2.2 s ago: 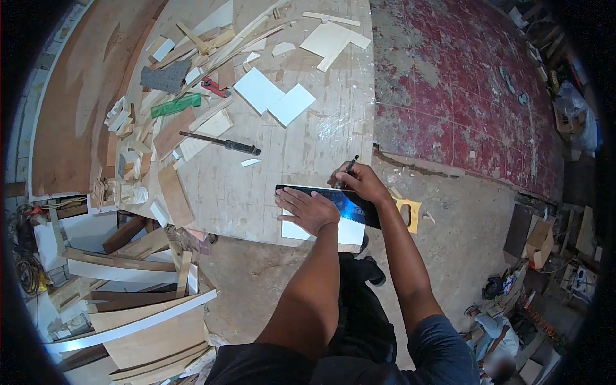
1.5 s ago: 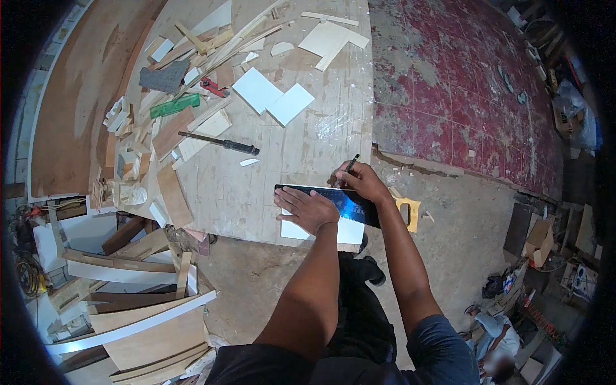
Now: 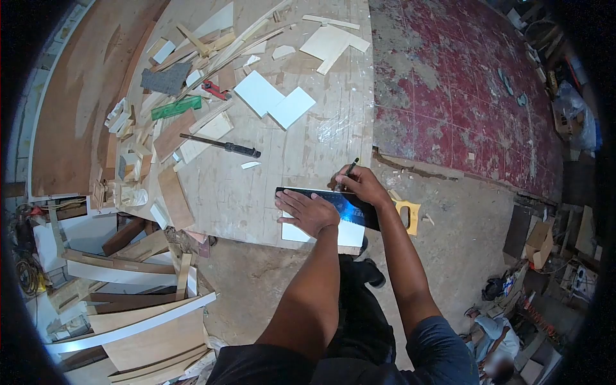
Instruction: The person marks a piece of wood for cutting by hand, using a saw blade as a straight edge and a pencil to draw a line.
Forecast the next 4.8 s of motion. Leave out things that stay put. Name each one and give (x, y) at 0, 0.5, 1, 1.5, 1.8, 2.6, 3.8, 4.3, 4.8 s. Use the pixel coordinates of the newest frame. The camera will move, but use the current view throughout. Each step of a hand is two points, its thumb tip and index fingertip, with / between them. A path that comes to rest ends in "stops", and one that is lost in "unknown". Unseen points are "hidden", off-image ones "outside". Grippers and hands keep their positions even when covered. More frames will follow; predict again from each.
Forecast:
hand saw with yellow handle: hidden hidden (354, 209) (354, 208) (354, 208) (355, 207) (320, 240) (313, 242) (312, 244)
black pencil: (349, 170) (350, 171) (350, 172) (349, 172) (350, 171) (404, 175) hidden hidden hidden
right hand: (338, 178)/(337, 180) (339, 177)/(337, 180) (339, 180)/(337, 182) (339, 178)/(336, 180) (340, 180)/(336, 178) (403, 171)/(402, 172) (338, 264)/(338, 266) (324, 269)/(322, 271) (323, 273)/(319, 277)

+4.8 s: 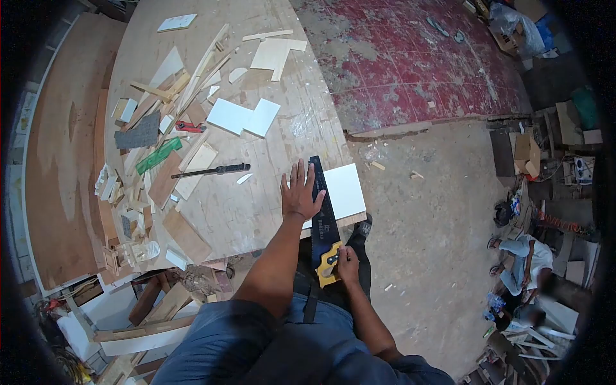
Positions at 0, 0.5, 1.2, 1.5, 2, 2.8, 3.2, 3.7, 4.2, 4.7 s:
black pencil: hidden hidden hidden hidden (357, 240) (338, 182) (338, 192) (347, 230) (350, 216) (335, 184)
right hand: (342, 247)/(341, 253) (341, 247)/(340, 252) (344, 246)/(342, 254) (343, 246)/(342, 254) (362, 241)/(357, 243) (331, 180)/(333, 179) (331, 190)/(335, 189) (341, 229)/(344, 226) (345, 217)/(348, 214) (329, 182)/(333, 180)

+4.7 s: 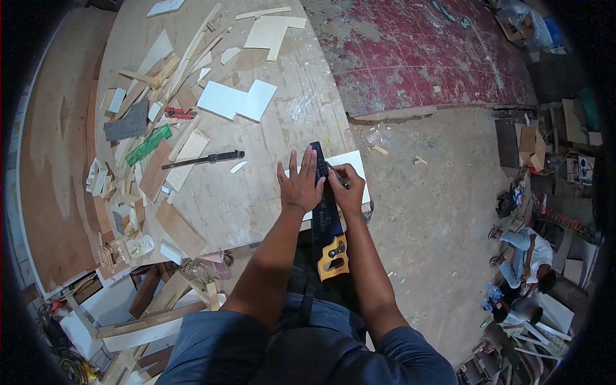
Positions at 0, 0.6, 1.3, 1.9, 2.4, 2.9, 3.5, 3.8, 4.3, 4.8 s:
hand saw with yellow handle: (325, 213) (325, 213) (325, 215) (389, 198) (227, 182) (171, 221) (190, 219) (194, 208) (200, 201) (200, 201)
black pencil: (338, 176) (348, 221) (356, 254) (411, 267) (280, 254) (185, 231) (185, 231) hidden hidden hidden
white rectangular board: (329, 185) (329, 185) (329, 185) (329, 185) (329, 185) (329, 185) (329, 185) (329, 185) (329, 185) (340, 165)
thin saw with black handle: (204, 160) (204, 160) (204, 160) (204, 160) (204, 160) (205, 156) (280, 128) (382, 167) (349, 145) (373, 143)
right hand: (331, 172)/(335, 169) (341, 218)/(345, 215) (351, 243)/(350, 243) (404, 228)/(391, 237) (267, 197)/(270, 193) (217, 186)/(203, 172) (296, 161)/(304, 150) (366, 185)/(383, 179) (357, 183)/(367, 175) (377, 165)/(377, 163)

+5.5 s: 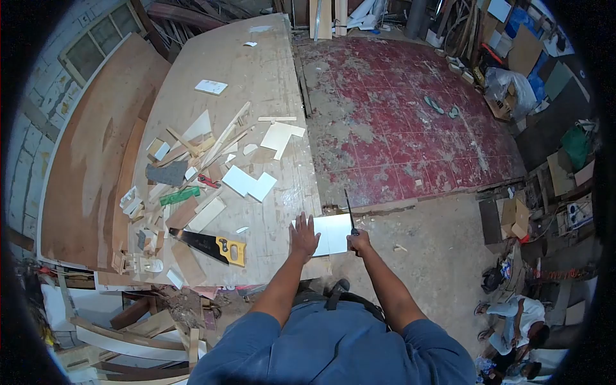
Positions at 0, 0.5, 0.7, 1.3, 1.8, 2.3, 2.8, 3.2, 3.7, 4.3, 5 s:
thin saw with black handle: (350, 217) (352, 215) (352, 201) (351, 200) (349, 196) (329, 223) (326, 227) (327, 232) (328, 232) (327, 225) (328, 227)
left hand: (319, 234)/(309, 217) (319, 227)/(313, 211) (319, 227)/(313, 210) (319, 226)/(314, 210) (319, 227)/(315, 210) (319, 228)/(320, 213) stops
right hand: (345, 237)/(347, 234) (350, 234)/(353, 231) (344, 221)/(346, 219) (341, 203)/(339, 206) (343, 212)/(346, 209) (327, 242)/(332, 231) (324, 246)/(329, 230) (326, 251)/(331, 235) (328, 251)/(331, 237) (328, 242)/(330, 228) (326, 241)/(330, 230)

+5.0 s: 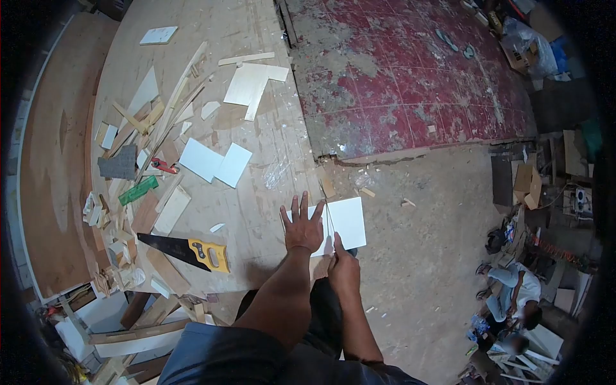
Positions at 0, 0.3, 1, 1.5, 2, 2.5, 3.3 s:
thin saw with black handle: (332, 223) (328, 212) (330, 213) (329, 213) (330, 216) (329, 208) (180, 213)
right hand: (332, 249)/(337, 230) (328, 238)/(331, 219) (331, 237)/(331, 220) (331, 235)/(332, 219) (331, 238)/(331, 221) (336, 237)/(335, 219) (211, 256)/(211, 253)

